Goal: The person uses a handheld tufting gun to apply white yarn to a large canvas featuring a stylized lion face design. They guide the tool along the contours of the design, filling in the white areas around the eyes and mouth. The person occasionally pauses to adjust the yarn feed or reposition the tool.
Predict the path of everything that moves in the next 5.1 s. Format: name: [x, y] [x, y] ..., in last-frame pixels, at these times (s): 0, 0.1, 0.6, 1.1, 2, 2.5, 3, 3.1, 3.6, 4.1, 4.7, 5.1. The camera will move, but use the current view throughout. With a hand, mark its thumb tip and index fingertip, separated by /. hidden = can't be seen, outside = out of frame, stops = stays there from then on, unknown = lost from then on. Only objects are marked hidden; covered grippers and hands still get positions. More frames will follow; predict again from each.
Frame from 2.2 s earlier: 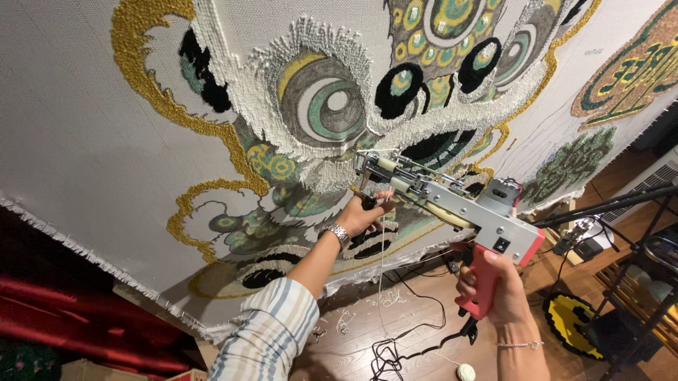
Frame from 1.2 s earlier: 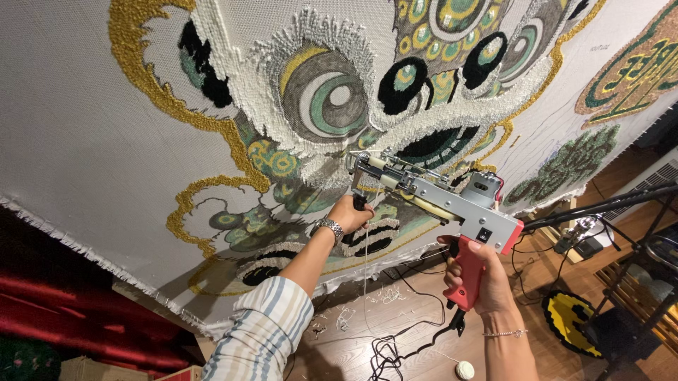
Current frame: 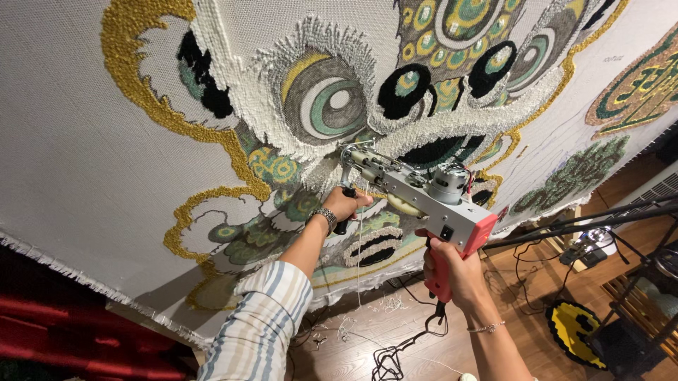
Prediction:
tufting gun with red handle: [417, 196] [417, 196] [408, 198] [409, 197] [410, 195] [427, 197] [465, 208] [465, 207] [448, 208] [442, 202] [419, 194] [409, 193]
white yarn strand: [360, 241] [360, 242] [357, 238] [365, 233] [381, 229] [391, 236] [397, 247] [396, 248] [385, 249] [380, 246] [371, 240] [382, 236]
left hand: [372, 199]/[365, 202] [372, 201]/[365, 203] [363, 183]/[360, 193] [362, 181]/[360, 195] [363, 177]/[360, 192] [380, 192]/[370, 180] [397, 201]/[401, 204] [398, 203]/[399, 208] [389, 208]/[389, 214] [385, 207]/[381, 212] [371, 202]/[367, 205] [366, 189]/[362, 195]
right hand: [434, 242]/[419, 234] [434, 242]/[419, 235] [421, 242]/[412, 242] [422, 241]/[417, 244] [423, 240]/[418, 243] [449, 246]/[431, 238] [501, 257]/[470, 247] [500, 255]/[476, 253] [484, 252]/[451, 248] [475, 245]/[442, 241] [438, 238]/[421, 233] [427, 240]/[418, 239]

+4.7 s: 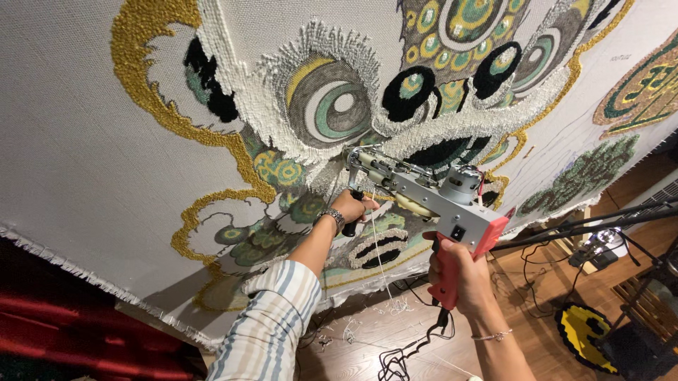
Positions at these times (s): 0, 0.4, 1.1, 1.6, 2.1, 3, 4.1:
tufting gun with red handle: [426, 198] [416, 197] [419, 193] [419, 195] [421, 195] [481, 215] [460, 209]
white yarn strand: [377, 243] [389, 239] [379, 237] [382, 239] [383, 239] [421, 253] [397, 255]
left hand: [378, 205]/[374, 209] [372, 192]/[368, 198] [371, 189]/[368, 196] [371, 185]/[371, 192] [373, 183]/[374, 190] [415, 208]/[414, 210] [403, 219]/[400, 222]
right hand: [446, 244]/[428, 238] [434, 246]/[426, 244] [434, 239]/[426, 242] [435, 242]/[426, 243] [438, 242]/[431, 241] [525, 270]/[495, 264] [497, 257]/[461, 251]

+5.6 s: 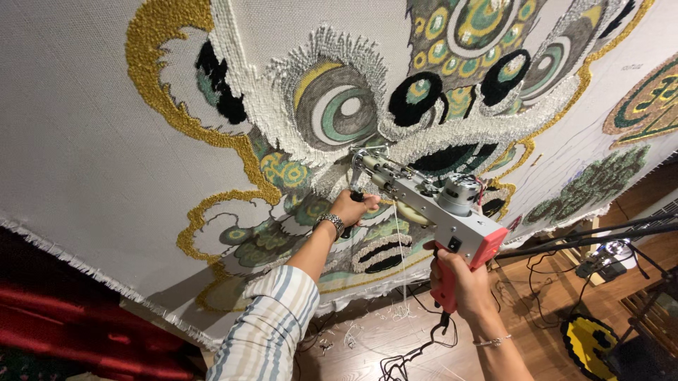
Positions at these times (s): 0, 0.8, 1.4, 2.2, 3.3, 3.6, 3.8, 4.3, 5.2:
tufting gun with red handle: [427, 202] [429, 201] [460, 213] [469, 219] [438, 201] [429, 202] [430, 203] [430, 202] [481, 218]
white yarn strand: [400, 246] [388, 240] [409, 252] [399, 260] [389, 249] [389, 245] [406, 244] [418, 242] [420, 256]
left hand: [379, 197]/[375, 201] [379, 190]/[376, 196] [401, 206]/[401, 201] [408, 216]/[409, 220] [393, 198]/[388, 207] [384, 195]/[380, 200] [379, 192]/[379, 196] [378, 186]/[378, 197] [416, 210]/[410, 207]
right hand: [442, 254]/[430, 248] [443, 255]/[438, 254] [492, 269]/[459, 258] [507, 273]/[472, 265] [462, 252]/[443, 242] [447, 251]/[436, 250] [447, 256]/[434, 251] [448, 256]/[436, 249] [524, 279]/[493, 262]

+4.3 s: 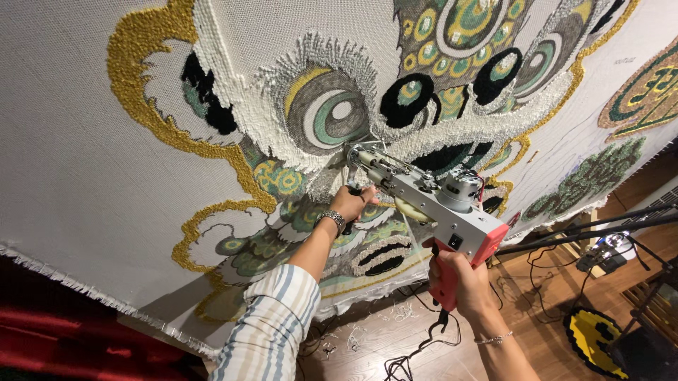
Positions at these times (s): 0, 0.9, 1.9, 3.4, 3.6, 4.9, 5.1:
tufting gun with red handle: [426, 201] [476, 216] [476, 218] [430, 238] [419, 239] [447, 235] [459, 228]
white yarn strand: [415, 241] [418, 256] [412, 261] [558, 222] [551, 287] [431, 278] [430, 271]
left hand: [374, 187]/[374, 198] [413, 210]/[407, 207] [408, 215]/[410, 216] [376, 222]/[375, 225] [368, 224]/[366, 225] [386, 231]/[382, 229] [395, 226]/[391, 231]
right hand: [445, 255]/[433, 249] [521, 275]/[490, 259] [522, 264]/[490, 257] [612, 115]/[601, 115] [586, 131]/[584, 132] [560, 222]/[538, 220] [604, 262]/[532, 258]

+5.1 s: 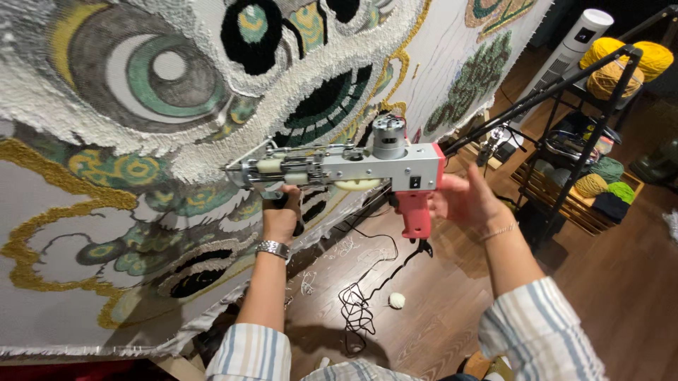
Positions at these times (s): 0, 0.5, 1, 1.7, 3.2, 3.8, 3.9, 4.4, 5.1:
tufting gun with red handle: [360, 169] [370, 169] [372, 173] [364, 166] [357, 160] [319, 153] [316, 157] [307, 161] [308, 160]
white yarn strand: [344, 220] [323, 238] [310, 235] [305, 219] [299, 220] [291, 213] [288, 214] [287, 215] [291, 209]
left hand: [298, 186]/[297, 193] [310, 191]/[312, 193] [302, 205]/[311, 201] [301, 180]/[298, 183] [294, 174]/[292, 177] [265, 171]/[257, 187] [257, 172]/[247, 185] [246, 167]/[243, 186] [245, 164]/[240, 187]
right hand: [472, 165]/[417, 181] [403, 191]/[398, 194] [407, 194]/[393, 206] [387, 197]/[381, 204] [377, 190]/[383, 193] [332, 193]/[341, 198] [327, 198]/[337, 203] [319, 208]/[333, 222] [320, 209]/[332, 220]

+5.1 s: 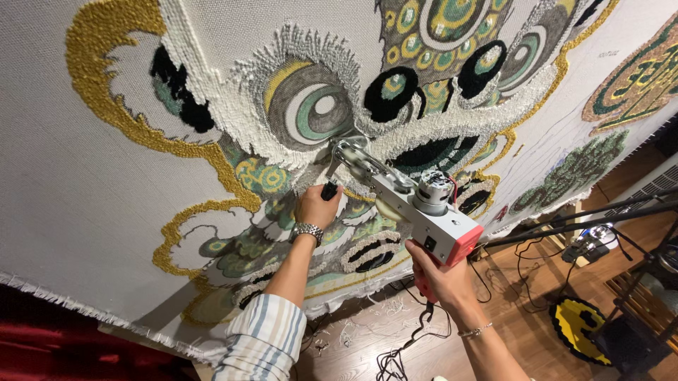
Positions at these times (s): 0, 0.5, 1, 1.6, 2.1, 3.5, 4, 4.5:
tufting gun with red handle: [404, 199] [409, 201] [445, 207] [465, 216] [461, 215] [420, 195] [407, 196] [409, 197]
white yarn strand: [371, 238] [372, 240] [372, 246] [384, 254] [381, 256] [368, 244] stops
left hand: [342, 188]/[332, 207] [348, 188]/[339, 203] [387, 203]/[385, 197] [398, 200]/[399, 201] [393, 208]/[394, 212] [369, 196]/[361, 204] [353, 187]/[340, 203] [355, 186]/[339, 201]
right hand: [410, 247]/[416, 260] [415, 247]/[421, 262] [466, 252]/[447, 245] [492, 265]/[481, 262] [486, 264]/[464, 260] [433, 237]/[433, 239] [413, 241]/[419, 252] [415, 242]/[419, 249]

